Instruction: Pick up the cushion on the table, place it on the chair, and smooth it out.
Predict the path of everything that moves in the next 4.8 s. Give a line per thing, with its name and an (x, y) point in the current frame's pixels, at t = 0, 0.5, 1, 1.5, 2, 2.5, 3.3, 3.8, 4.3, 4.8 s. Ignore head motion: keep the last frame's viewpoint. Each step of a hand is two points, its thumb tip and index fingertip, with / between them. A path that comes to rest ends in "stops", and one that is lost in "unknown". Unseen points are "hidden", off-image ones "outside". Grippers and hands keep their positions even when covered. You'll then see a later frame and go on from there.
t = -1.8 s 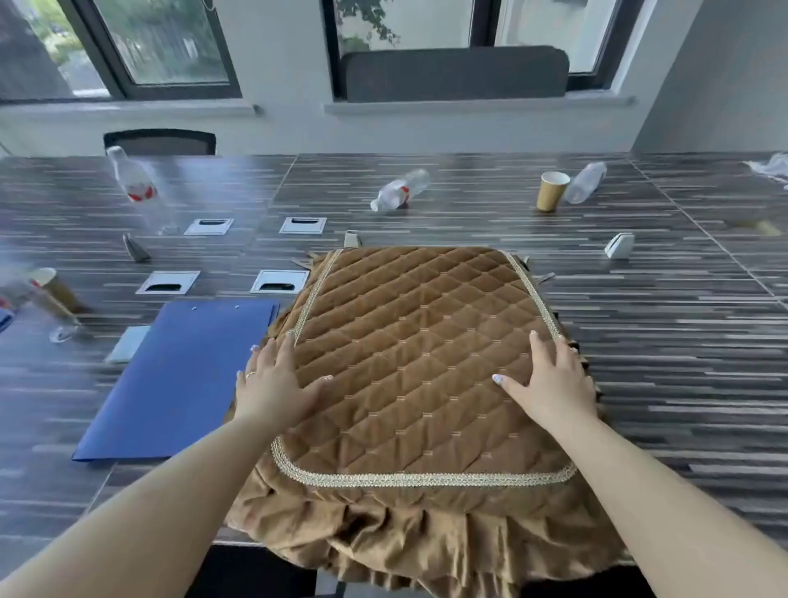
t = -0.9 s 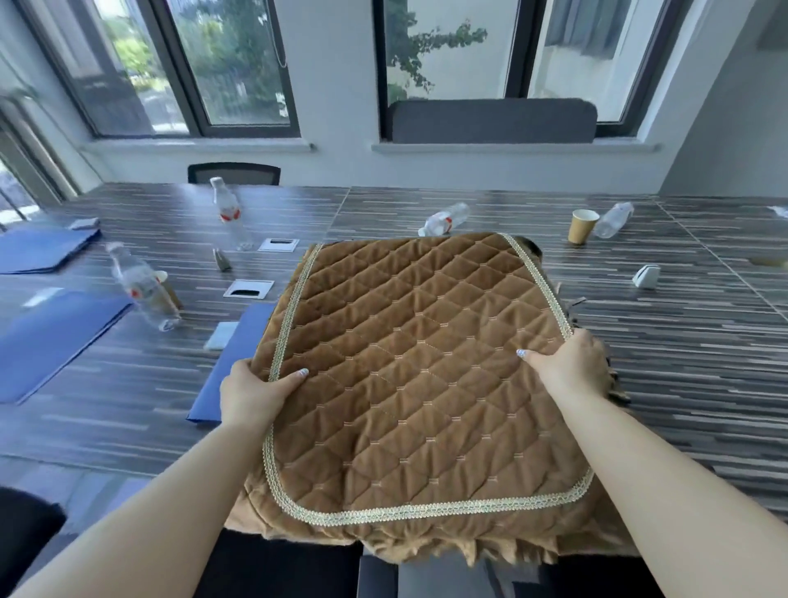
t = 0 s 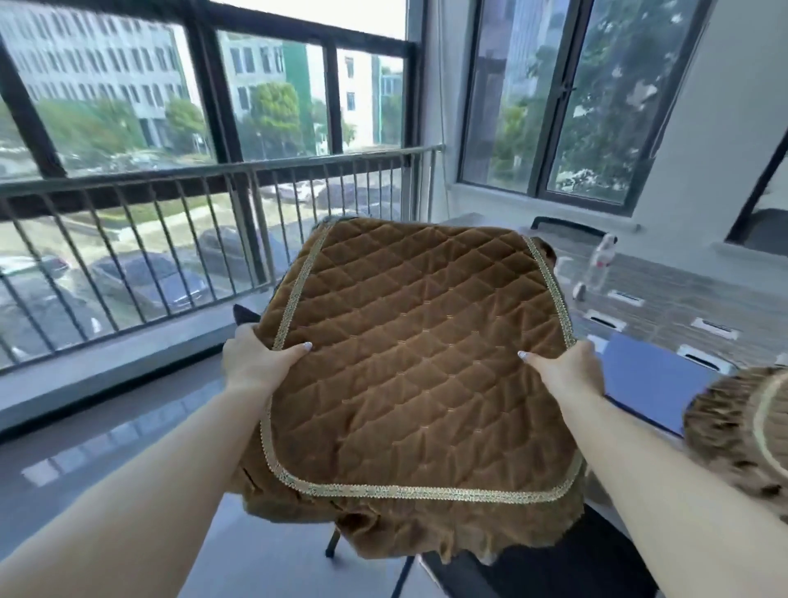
brown quilted ruffled cushion: (419, 355) (302, 298) (306, 231) (311, 220) (294, 228) (284, 237) (302, 264) (301, 326) (330, 337) (356, 360)
left hand: (313, 339)/(266, 332) (211, 295)/(174, 297) (241, 240)/(221, 240) (272, 234)/(265, 239) (287, 202)/(289, 197) (300, 192)/(295, 196) (269, 209)/(271, 226) (281, 289)/(271, 297) (313, 306)/(307, 311) (334, 337)/(328, 335)
right hand: (518, 350)/(570, 353) (374, 287)/(409, 289) (360, 226)/(384, 229) (346, 213)/(359, 222) (320, 214)/(331, 207) (321, 217)/(333, 185) (345, 279)/(358, 296) (341, 338)/(353, 355) (364, 344)/(373, 360) (387, 374)/(399, 388)

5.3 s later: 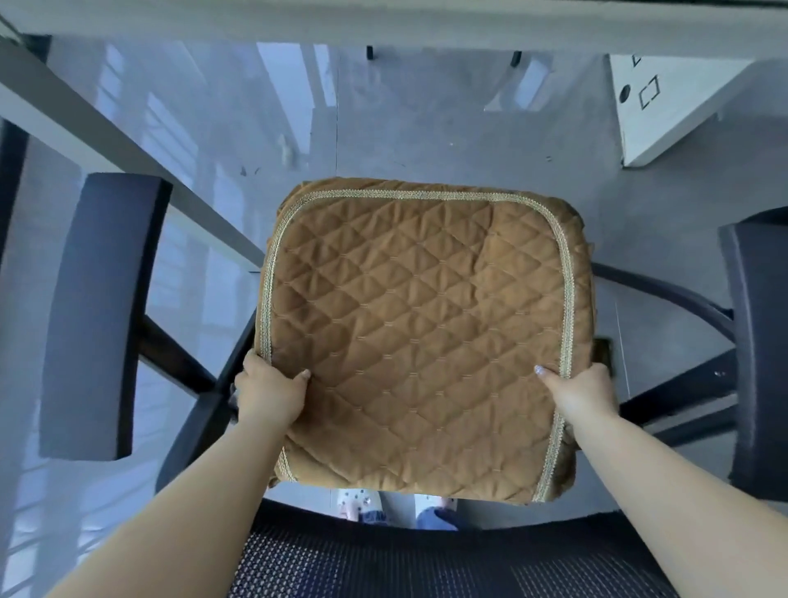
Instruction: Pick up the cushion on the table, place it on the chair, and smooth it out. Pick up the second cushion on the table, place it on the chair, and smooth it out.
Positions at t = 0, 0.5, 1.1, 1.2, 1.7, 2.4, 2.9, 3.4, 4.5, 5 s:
left hand: (307, 371)/(251, 356) (334, 366)/(271, 313) (385, 322)/(382, 250) (386, 330)/(381, 258) (385, 416)/(381, 328) (504, 408)/(455, 334) unknown
right hand: (536, 368)/(574, 376) (536, 353)/(596, 331) (427, 311)/(438, 247) (428, 316)/(440, 254) (430, 408)/(439, 332) (603, 359)/(601, 299) unknown

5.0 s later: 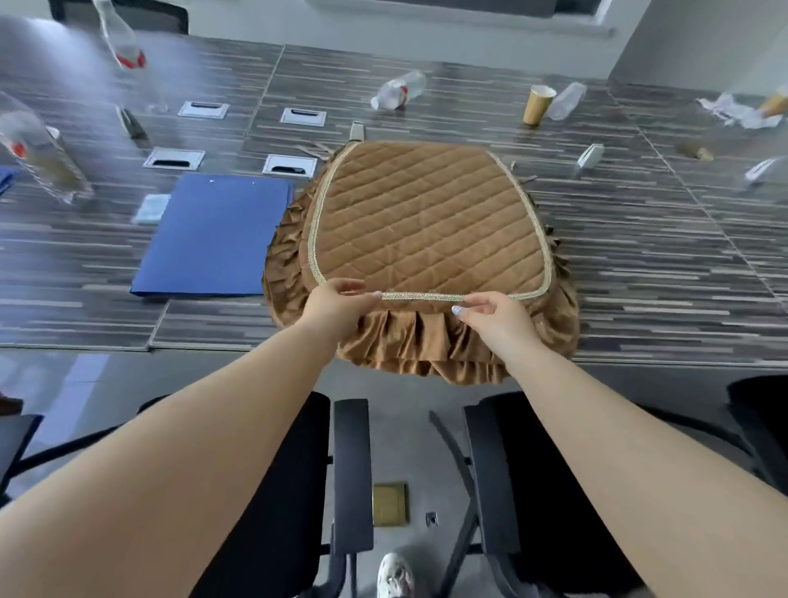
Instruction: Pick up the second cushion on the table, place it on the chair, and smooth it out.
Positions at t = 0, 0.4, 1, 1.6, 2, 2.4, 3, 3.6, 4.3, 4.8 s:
brown quilted ruffled cushion: (425, 219) (425, 219) (424, 227) (317, 274) (117, 334) outside outside outside (159, 576) (230, 466)
left hand: (380, 291)/(369, 284) (365, 223)/(346, 217) (357, 227)/(307, 227) (187, 270)/(123, 274) outside outside outside outside outside (120, 450)/(104, 460)
right hand: (455, 308)/(461, 301) (498, 229)/(511, 219) (496, 232)/(531, 209) (427, 254)/(451, 255) (271, 309)/(310, 306) outside outside (133, 458)/(238, 438) (252, 526)/(308, 514) (293, 440)/(334, 425)

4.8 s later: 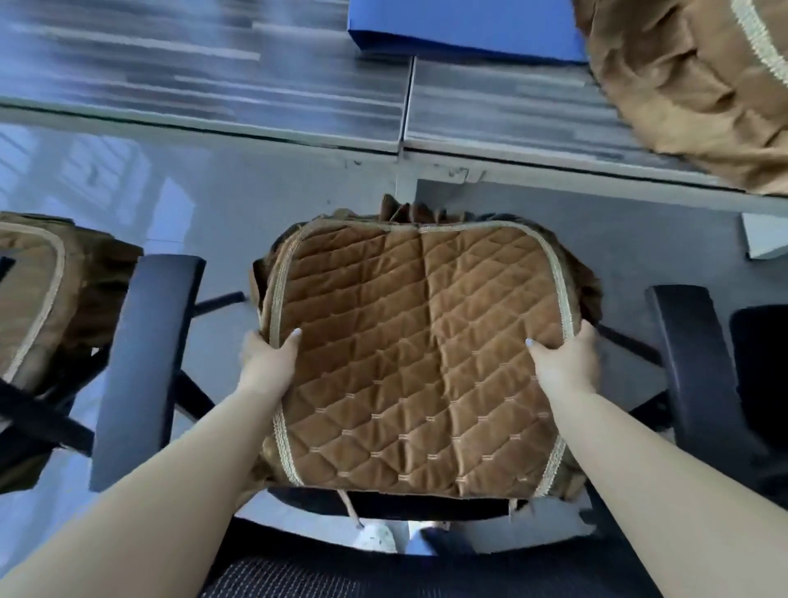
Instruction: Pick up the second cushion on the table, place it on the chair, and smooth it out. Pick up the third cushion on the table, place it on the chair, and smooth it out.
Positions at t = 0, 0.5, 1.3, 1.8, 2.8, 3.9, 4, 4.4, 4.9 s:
brown quilted ruffled cushion: (421, 358) (416, 377) (414, 363) stops
brown quilted ruffled cushion: (720, 74) (720, 74) (720, 74) (720, 74) (720, 74) (720, 74) (720, 74) (720, 74) (628, 128)
left hand: (298, 322)/(271, 331) (300, 389)/(268, 392) (389, 358)/(372, 299) (386, 452)/(372, 389) (738, 379)/(660, 340) outside outside outside outside
right hand: (529, 336)/(585, 321) (517, 396)/(569, 383) (425, 356)/(437, 303) (431, 466)/(448, 387) outside outside outside outside outside

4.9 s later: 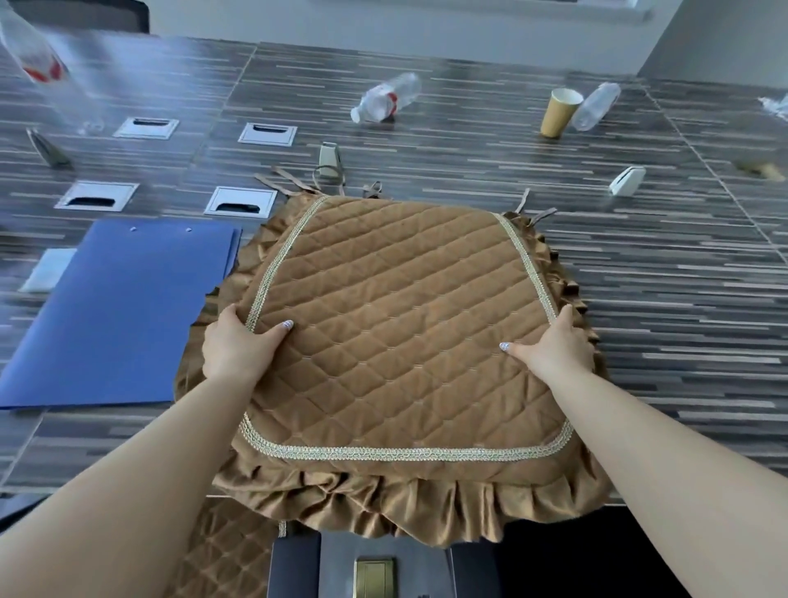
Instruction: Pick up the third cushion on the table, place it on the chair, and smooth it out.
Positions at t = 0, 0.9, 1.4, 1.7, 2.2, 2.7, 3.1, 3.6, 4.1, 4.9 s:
brown quilted ruffled cushion: (404, 321) outside outside outside hidden hidden outside outside outside outside
left hand: (294, 317)/(249, 311) outside outside outside unknown
right hand: (503, 342)/(571, 308) outside outside outside unknown

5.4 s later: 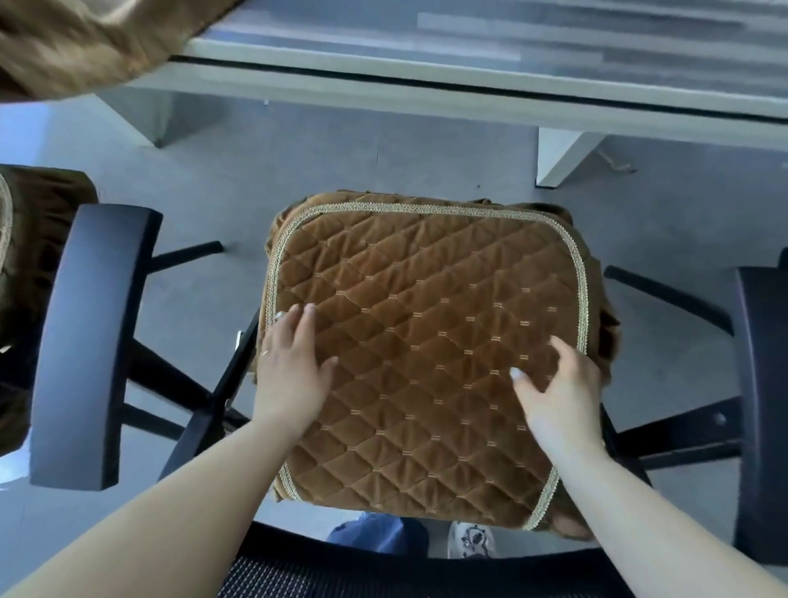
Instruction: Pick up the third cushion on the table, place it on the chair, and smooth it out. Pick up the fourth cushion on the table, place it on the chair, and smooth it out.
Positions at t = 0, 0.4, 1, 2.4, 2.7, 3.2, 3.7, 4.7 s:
brown quilted ruffled cushion: (86, 37) (86, 37) (86, 37) (86, 37) (86, 37) (86, 37) outside hidden
left hand: (333, 354)/(305, 299) (394, 350)/(385, 286) (368, 402)/(379, 351) unknown
right hand: (517, 366)/(558, 332) (435, 340)/(454, 281) (432, 424)/(452, 359) unknown

